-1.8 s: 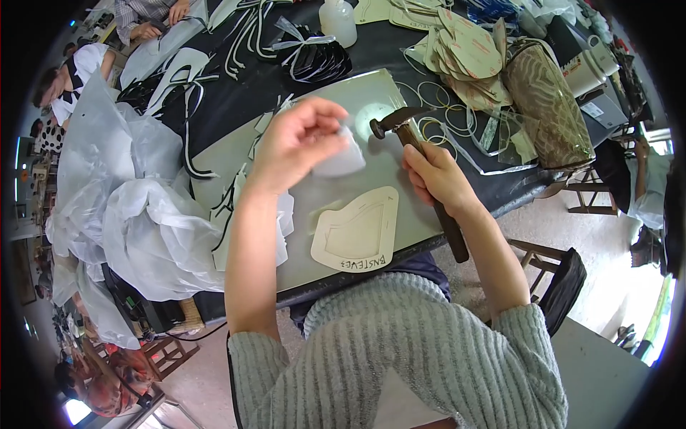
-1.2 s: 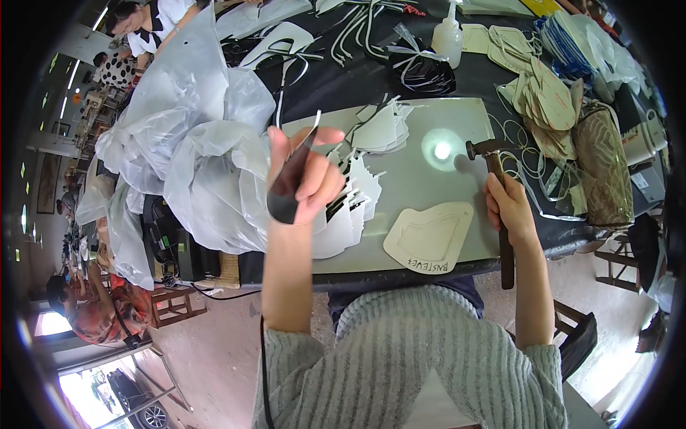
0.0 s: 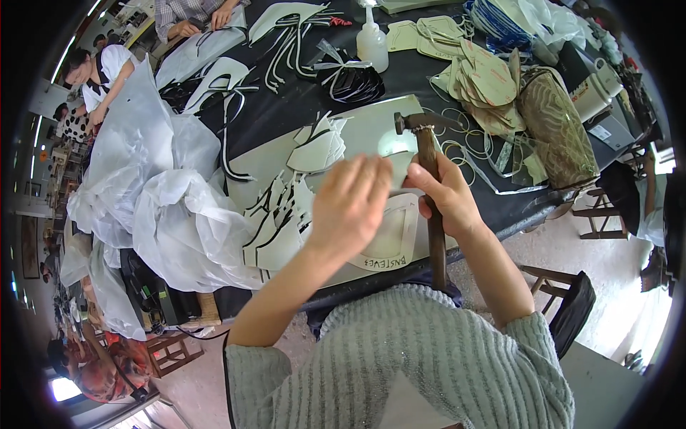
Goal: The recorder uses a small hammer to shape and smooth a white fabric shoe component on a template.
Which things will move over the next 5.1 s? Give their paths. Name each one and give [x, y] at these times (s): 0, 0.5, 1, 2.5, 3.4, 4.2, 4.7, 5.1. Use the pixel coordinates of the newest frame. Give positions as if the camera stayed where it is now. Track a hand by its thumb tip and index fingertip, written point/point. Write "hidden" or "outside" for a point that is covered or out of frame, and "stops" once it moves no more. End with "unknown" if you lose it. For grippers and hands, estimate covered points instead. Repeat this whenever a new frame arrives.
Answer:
small hammer with wooden handle: [430, 180] [430, 214] [426, 196] [424, 191] [422, 190] [422, 189] [421, 189] [412, 202]
cream cardboard template with lettering: [386, 236] [378, 236] [378, 225] [378, 225] [386, 221] [386, 221] [386, 221] [381, 226]
white and black fabric shoe piece: [397, 172] [348, 200] [373, 223] [373, 222] [382, 220] [383, 219] [384, 218] [380, 223]
left hand: [376, 185]/[382, 157] [347, 207]/[339, 213] [370, 232]/[362, 223] [367, 231]/[354, 221] [382, 232]/[372, 226] [381, 230]/[371, 225] [384, 230]/[370, 224] [367, 229]/[353, 232]
right hand: [415, 156]/[414, 166] [414, 213]/[418, 216] [407, 192]/[412, 197] [406, 190]/[411, 195] [404, 189]/[406, 193] [404, 189]/[411, 197] [405, 190]/[407, 194] [396, 205]/[404, 212]

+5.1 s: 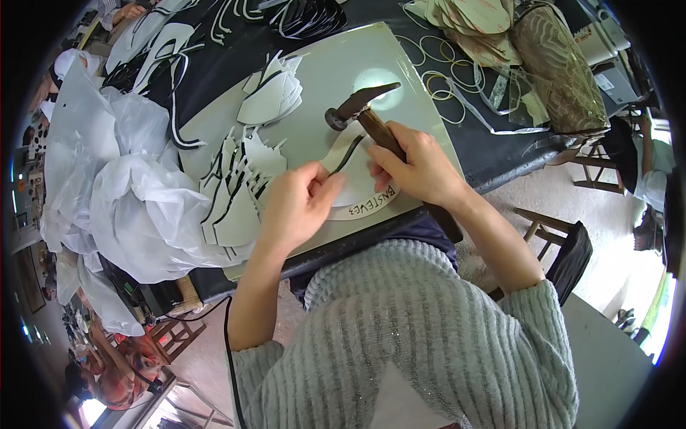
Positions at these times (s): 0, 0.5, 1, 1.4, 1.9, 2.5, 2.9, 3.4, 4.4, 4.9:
small hammer with wooden handle: [390, 146] [389, 143] [428, 121] [413, 138] [415, 150] [422, 135] [418, 137] [412, 140] [413, 147] [408, 154]
white and black fabric shoe piece: [353, 174] [353, 173] [366, 166] [369, 167] [371, 171] [372, 172] [372, 174] [374, 176] stops
left hand: [339, 182]/[323, 186] [333, 189]/[322, 193] [383, 231]/[369, 179] [384, 228]/[368, 182] [355, 163]/[351, 157] [358, 165]/[365, 158] [360, 173]/[364, 155] [364, 180]/[366, 159] [357, 173]/[357, 156] [365, 188]/[362, 164]
right hand: [370, 150]/[381, 158] [371, 149]/[382, 155] [421, 128]/[431, 135] [413, 156]/[440, 149] [417, 167]/[441, 159] [422, 150]/[449, 143] unknown

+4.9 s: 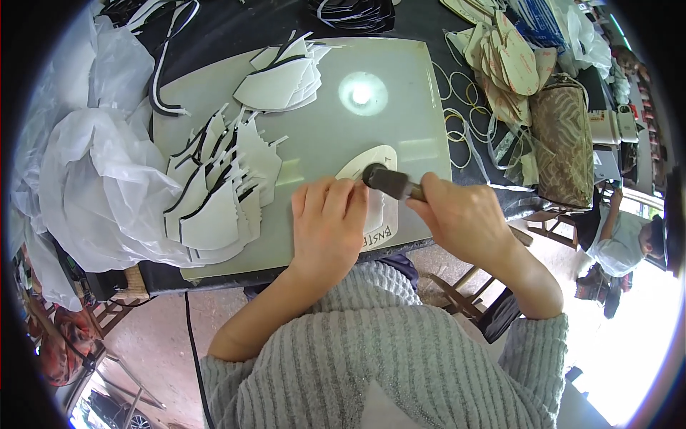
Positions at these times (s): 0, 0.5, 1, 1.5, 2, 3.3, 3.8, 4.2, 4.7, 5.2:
small hammer with wooden handle: [411, 190] [412, 186] [407, 195] [411, 191] [417, 189] [403, 211] [381, 215] [382, 219] [412, 209] [423, 193]
cream cardboard template with lettering: [359, 202] [360, 204] [359, 203] [359, 206] [358, 207] [364, 217] [362, 217] [360, 217] [368, 212] [365, 212]
white and black fabric shoe piece: [370, 206] [368, 207] [368, 207] [366, 211] [367, 210] [360, 228] [359, 229] [355, 231] [364, 220] [362, 216]
left hand: [355, 210]/[361, 187] [349, 209]/[356, 192] [350, 213]/[355, 191] [342, 213]/[351, 198] [342, 216]/[355, 202] [325, 231]/[337, 214] [329, 232]/[323, 229] [330, 232]/[320, 230] [331, 207]/[322, 196] [328, 205]/[320, 196]
right hand: [410, 200]/[436, 196] [411, 201]/[436, 197] [404, 207]/[431, 205] [409, 206]/[433, 200] [407, 208]/[436, 205] [403, 225]/[425, 205] [383, 230]/[404, 210] [376, 228]/[403, 212] [413, 221]/[437, 217] [421, 207]/[443, 202]

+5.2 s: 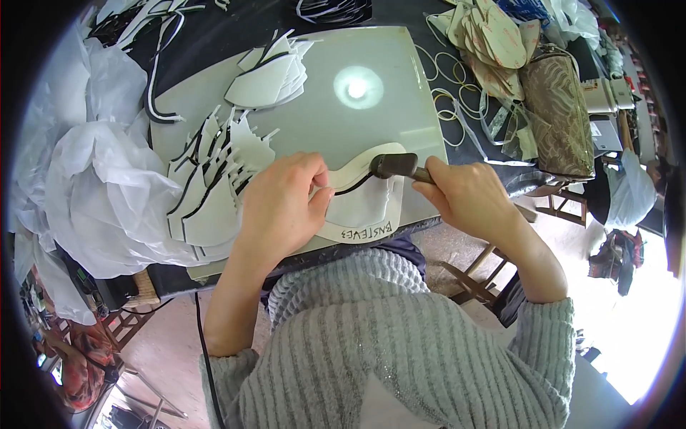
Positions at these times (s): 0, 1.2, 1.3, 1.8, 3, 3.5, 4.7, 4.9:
small hammer with wooden handle: [418, 174] [397, 187] [395, 189] [400, 184] [421, 169] [417, 165] [396, 216] [398, 208]
left hand: [326, 194]/[317, 186] [321, 205]/[318, 200] [319, 191]/[315, 181] [324, 191]/[314, 176] [332, 226]/[318, 229] [340, 227]/[338, 224] [344, 222]/[335, 213] [342, 222]/[334, 210]
right hand: [417, 188]/[439, 181] [400, 197]/[423, 197] [393, 204]/[416, 202] [394, 204]/[418, 200] [398, 177]/[406, 181] [396, 177]/[405, 179] [399, 224]/[425, 220] [396, 220]/[424, 217]

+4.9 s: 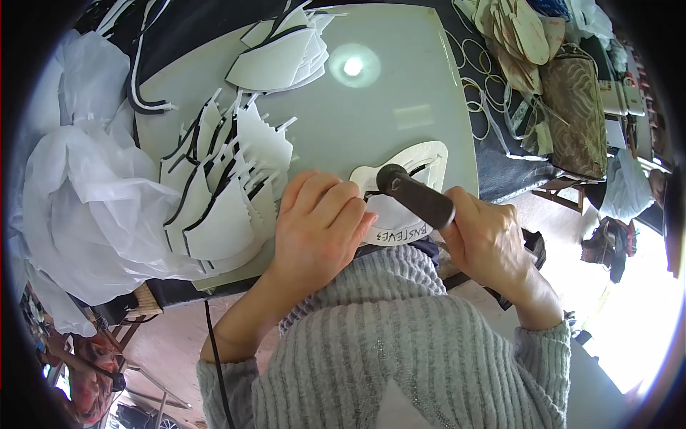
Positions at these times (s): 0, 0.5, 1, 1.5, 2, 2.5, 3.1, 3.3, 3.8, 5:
small hammer with wooden handle: [429, 206] [470, 171] [452, 162] [448, 157] [456, 165] [449, 161] [444, 144] [448, 144] [459, 165] [426, 156]
cream cardboard template with lettering: [399, 195] [406, 196] [383, 188] [395, 203] [406, 228] [382, 205] [380, 189] [383, 192] [392, 214] [381, 189]
white and black fabric shoe piece: [394, 207] [413, 197] [401, 183] [307, 187] [343, 186] [211, 215] [231, 224] stops
white and black fabric shoe piece: hidden hidden hidden [265, 60] [265, 60] [265, 60] [270, 51] outside [407, 173] [383, 187]
left hand: [366, 219]/[360, 208] [403, 214]/[386, 215] [414, 184]/[393, 188] [239, 120]/[245, 158] [299, 173]/[305, 159] [248, 243]/[224, 211] [270, 77]/[258, 64] [216, 26]/[212, 15] [401, 181]/[376, 161] [370, 189]/[352, 178]
right hand: [427, 218]/[456, 216] [480, 147]/[450, 173] [457, 132]/[432, 153] [434, 136]/[428, 158] [410, 199]/[428, 166] [424, 161]/[428, 158] [422, 133]/[423, 136] [423, 133]/[423, 135] [429, 184]/[435, 164] [400, 180]/[429, 164]

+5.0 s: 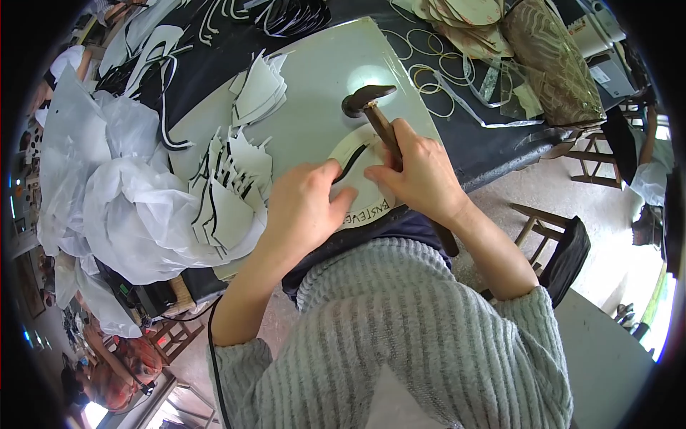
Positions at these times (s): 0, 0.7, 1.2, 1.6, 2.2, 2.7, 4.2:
small hammer with wooden handle: [390, 145] [394, 137] [387, 163] [384, 167] [375, 163] [384, 166] [393, 141]
cream cardboard template with lettering: [357, 182] [357, 186] [352, 179] [348, 183] [343, 182] [343, 178] [358, 182]
white and black fabric shoe piece: [359, 180] [357, 183] [356, 178] [353, 181] [346, 180] [348, 165] [365, 184]
left hand: [346, 183]/[329, 176] [338, 200]/[323, 200] [344, 197]/[330, 205] [345, 200]/[330, 205] [339, 200]/[326, 218] [341, 211]/[348, 181] [364, 201]/[360, 156]
right hand: [371, 172]/[395, 152] [376, 169]/[397, 150] [377, 182]/[394, 178] [372, 186]/[391, 173] [365, 195]/[385, 174] [368, 189]/[389, 179] [377, 159]/[400, 150]

